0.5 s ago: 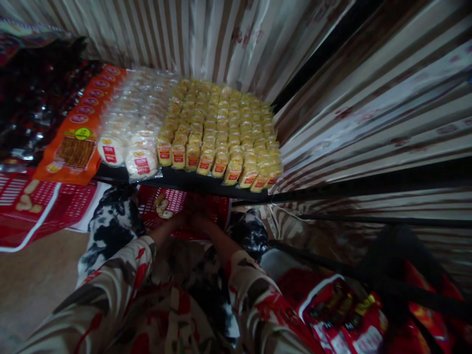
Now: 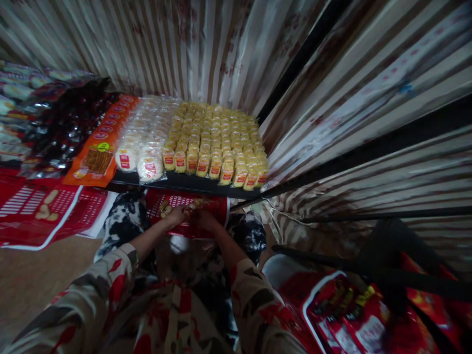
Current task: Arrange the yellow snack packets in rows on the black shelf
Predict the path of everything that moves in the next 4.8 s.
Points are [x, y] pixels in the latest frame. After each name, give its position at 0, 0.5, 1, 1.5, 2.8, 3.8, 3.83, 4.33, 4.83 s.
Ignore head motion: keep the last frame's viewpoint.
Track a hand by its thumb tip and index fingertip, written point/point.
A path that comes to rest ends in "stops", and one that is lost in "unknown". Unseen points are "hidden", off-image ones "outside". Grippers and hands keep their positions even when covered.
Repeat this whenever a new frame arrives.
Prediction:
yellow snack packet: [190, 208] [196, 211] [206, 189] [214, 175] stops
left hand: [189, 216]/[192, 212] [191, 215]/[195, 200] [204, 190]/[205, 179] [213, 176]/[215, 165] [212, 179]/[213, 170] [184, 219]/[186, 220] [185, 218]/[187, 219] unknown
right hand: [192, 220]/[191, 218] [198, 221]/[199, 210] [207, 204]/[213, 191] [215, 200]/[217, 185] [219, 198]/[218, 189] unknown

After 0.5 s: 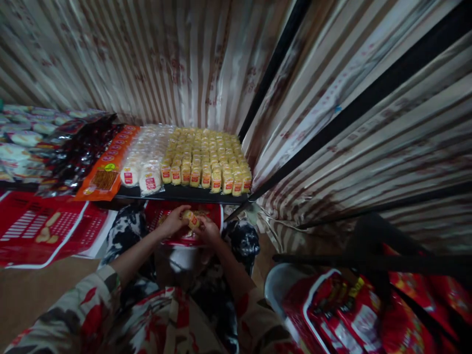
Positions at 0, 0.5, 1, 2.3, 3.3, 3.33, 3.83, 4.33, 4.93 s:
yellow snack packet: [192, 219] [199, 196] [205, 184] stops
left hand: [186, 221]/[190, 208] [197, 196]/[197, 187] [204, 184]/[205, 175] [203, 187]/[204, 180] [182, 231]/[184, 232] [183, 230]/[184, 232] unknown
right hand: [194, 229]/[194, 218] [200, 209]/[205, 197] [207, 205]/[208, 192] [211, 203]/[209, 196] unknown

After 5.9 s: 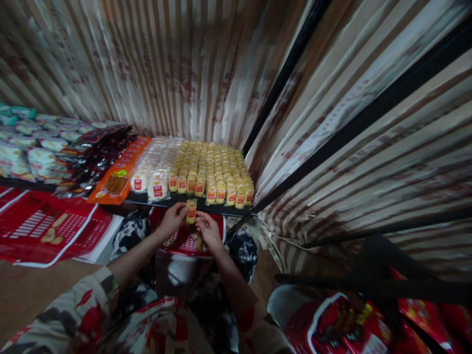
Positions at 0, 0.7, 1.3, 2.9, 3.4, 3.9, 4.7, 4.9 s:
yellow snack packet: [191, 211] [202, 191] stops
left hand: [187, 208]/[189, 207] [196, 193]/[197, 189] [198, 194]/[198, 189] unknown
right hand: [196, 218]/[195, 214] [198, 214]/[198, 199] [200, 213]/[199, 199] unknown

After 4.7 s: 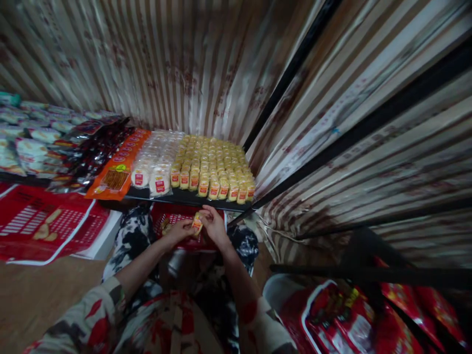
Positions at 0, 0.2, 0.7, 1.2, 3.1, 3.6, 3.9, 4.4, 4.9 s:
yellow snack packet: [197, 224] [194, 216] [191, 187] [194, 186] stops
yellow snack packet: hidden hidden hidden hidden hidden hidden hidden [188, 225] [186, 212]
left hand: [197, 231]/[199, 226] [194, 219]/[194, 215] [190, 190]/[187, 186] [191, 189]/[189, 186] unknown
right hand: [200, 216]/[202, 208] [200, 212]/[199, 203] [201, 202]/[199, 192] [202, 202]/[200, 191] unknown

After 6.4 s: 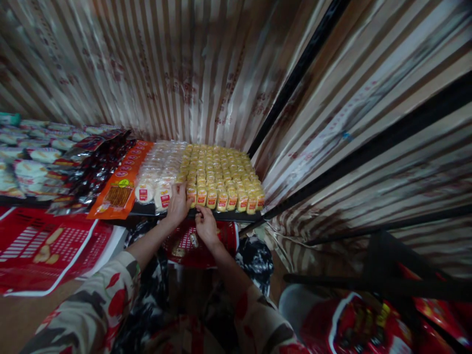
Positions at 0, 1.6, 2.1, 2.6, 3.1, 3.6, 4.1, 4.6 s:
yellow snack packet: hidden hidden hidden [190, 231] [195, 236] [187, 235] [177, 194] [182, 195]

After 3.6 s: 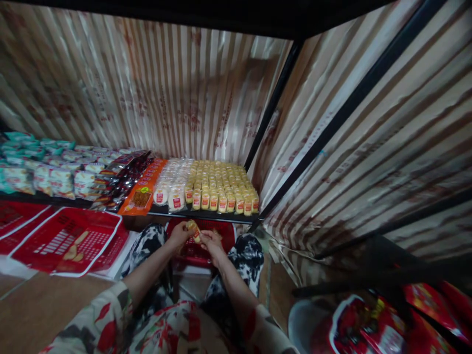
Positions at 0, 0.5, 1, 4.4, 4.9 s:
yellow snack packet: [194, 231] [186, 198] [189, 198] stops
left hand: [195, 232]/[192, 229] [184, 200]/[184, 193] [187, 196]/[186, 188] [183, 245]/[183, 251] unknown
right hand: [198, 235]/[201, 234] [194, 217]/[193, 211] [197, 215]/[195, 210] unknown

